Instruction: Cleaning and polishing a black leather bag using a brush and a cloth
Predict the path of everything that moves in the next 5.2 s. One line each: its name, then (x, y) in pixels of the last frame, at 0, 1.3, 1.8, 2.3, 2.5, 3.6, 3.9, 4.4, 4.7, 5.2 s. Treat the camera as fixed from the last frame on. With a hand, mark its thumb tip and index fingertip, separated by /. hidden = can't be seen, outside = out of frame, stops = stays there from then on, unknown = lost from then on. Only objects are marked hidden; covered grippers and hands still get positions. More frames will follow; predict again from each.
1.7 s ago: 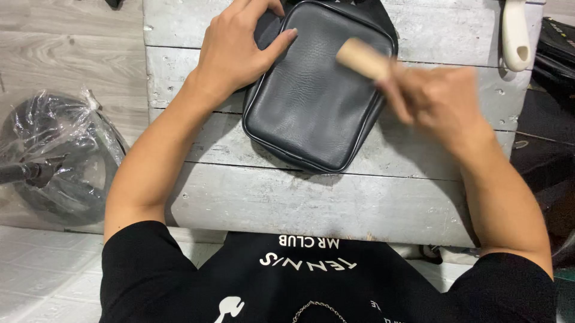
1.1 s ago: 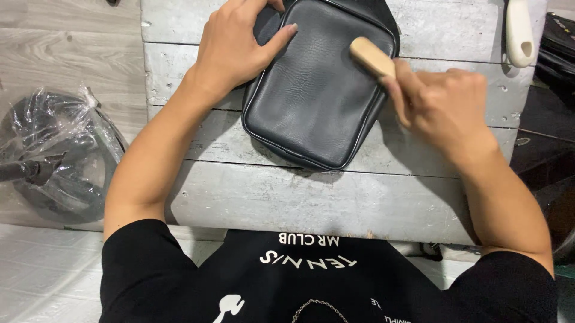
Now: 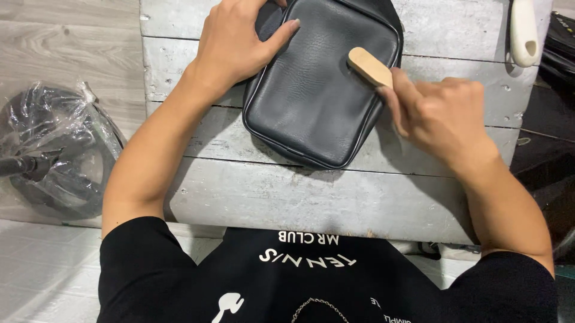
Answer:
wooden brush: (385, 77) (384, 78) (390, 67) (391, 59) (391, 60) (393, 54) (386, 68) (384, 63) (453, 11) (402, 26)
dark blue-gray cloth: (269, 21) (269, 19) (269, 19) (269, 19) (269, 19) (269, 20) (268, 19) (269, 18) (270, 18) (365, 91)
left hand: (294, 24)/(282, 9) (294, 24)/(284, 7) (296, 22)/(281, 6) (296, 24)/(282, 6) (295, 24)/(282, 8) (295, 24)/(282, 6) (295, 24)/(282, 6) (295, 21)/(282, 4) (297, 23)/(283, 5) (342, 95)/(353, 82)
right hand: (384, 88)/(396, 77) (385, 94)/(397, 79) (392, 79)/(407, 71) (392, 69)/(405, 58) (395, 78)/(405, 81) (398, 68)/(411, 53) (389, 83)/(398, 82) (388, 77)/(403, 76) (460, 16)/(465, 58) (398, 48)/(413, 43)

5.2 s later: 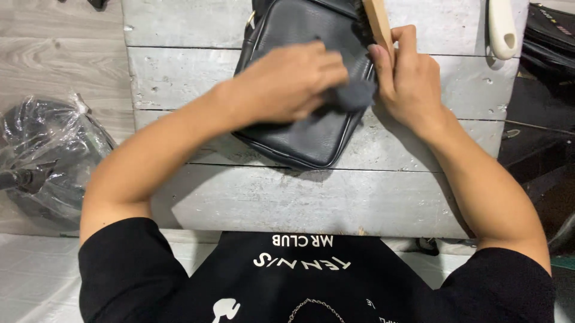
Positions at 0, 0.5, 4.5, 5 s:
wooden brush: (379, 27) (375, 24) (373, 57) (337, 107)
dark blue-gray cloth: (346, 92) (306, 49) hidden (259, 13)
left hand: (324, 96)/(333, 83) (313, 58)/(314, 58) unknown
right hand: (377, 48)/(391, 43) (376, 48)/(389, 46) (373, 81)/(401, 98) (350, 112)/(375, 122)

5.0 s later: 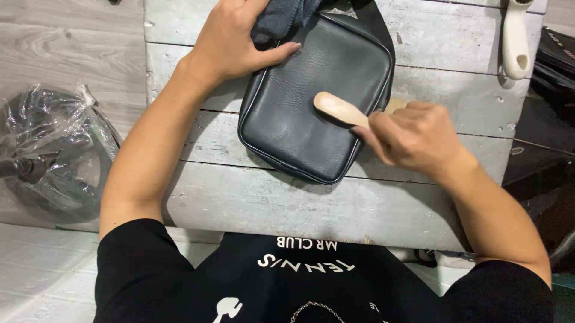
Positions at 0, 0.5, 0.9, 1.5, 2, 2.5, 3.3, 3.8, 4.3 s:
wooden brush: (352, 115) (384, 69) (379, 71) (381, 50) (362, 98) (342, 122) (390, 46) (372, 58) (347, 106)
dark blue-gray cloth: (283, 18) (285, 17) (286, 18) (318, 38) (302, 34) (304, 38) (312, 46) (288, 88) (283, 22)
left hand: (295, 44)/outside (295, 45)/outside (292, 32)/outside (335, 53)/(342, 51) (297, 44)/(298, 22) (302, 45)/(300, 25) (302, 69)/(311, 53) (312, 114)/(319, 115) (280, 31)/(273, 9)
right hand: (365, 121)/(389, 132) (387, 90)/(412, 107) (384, 92)/(407, 111) (383, 76)/(400, 81) (378, 112)/(394, 122) (348, 139)/(379, 149) (403, 71)/(411, 94) (381, 78)/(398, 90) (358, 112)/(387, 124)

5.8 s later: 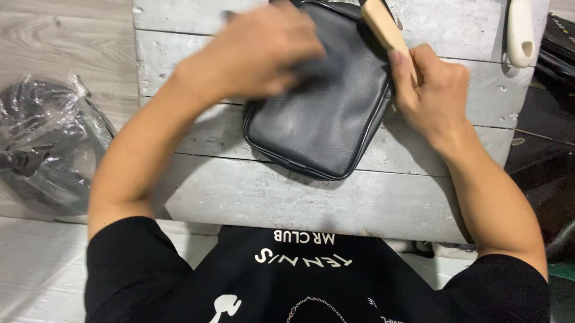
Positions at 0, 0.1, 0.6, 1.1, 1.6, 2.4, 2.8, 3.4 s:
wooden brush: (388, 34) (379, 47) (322, 81) (424, 16) (399, 33) (411, 36) (408, 36) (419, 57)
dark blue-gray cloth: (310, 65) (303, 55) (268, 1) (314, 80) (275, 42) (235, 52) stops
right hand: (396, 56)/(412, 79) (383, 72)/(408, 92) (332, 86)/(364, 94) (434, 46)/(428, 79) (418, 51)/(419, 71) (417, 53)/(432, 50) (414, 57)/(427, 56) (510, 83)/(536, 70)

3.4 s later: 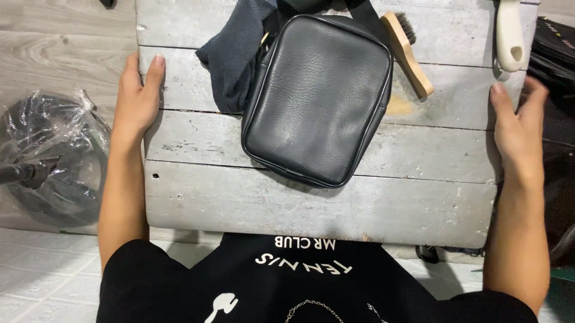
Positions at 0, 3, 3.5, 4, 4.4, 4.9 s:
gray wooden plank tabletop: (327, 124) (339, 125) (331, 127) (331, 122) (322, 112) (329, 115)
left hand: (158, 58)/(156, 51) (165, 43)/(169, 53) (167, 43)/(170, 39) (166, 45)/(171, 43) (157, 33)/(170, 48) (162, 41)/(177, 58)

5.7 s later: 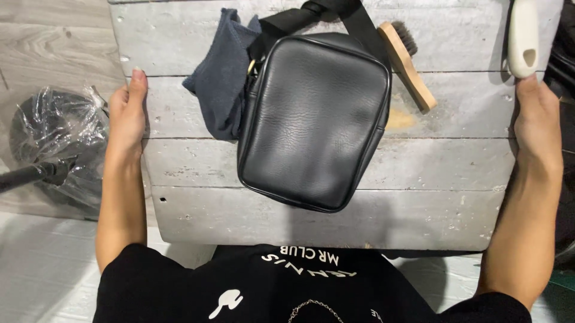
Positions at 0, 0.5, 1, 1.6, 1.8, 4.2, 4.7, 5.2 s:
wooden brush: (407, 65) (395, 53) (407, 51) hidden hidden (326, 176) (332, 124) (323, 140)
dark blue-gray cloth: (221, 76) (218, 88) (257, 101) (262, 111) (254, 97) (283, 98) (284, 99) (282, 94)
black leather bag: (314, 123) (314, 123) (337, 136) (335, 128) stops
gray wooden plank tabletop: (329, 129) (314, 135) stops
left hand: (139, 71)/(148, 99) (227, 94)/(210, 63) (285, 131)/(279, 106) (282, 118)/(276, 104) (274, 101)/(247, 81) (286, 111)/(277, 88) (287, 111)/(284, 90) (286, 107)/(278, 86)
right hand: (528, 73)/(506, 77) (401, 69)/(425, 41) (409, 76)/(420, 48) (415, 65)/(416, 64) (417, 73)/(416, 71) (341, 176)/(333, 170) (334, 148)/(346, 148) (338, 147)/(328, 136)

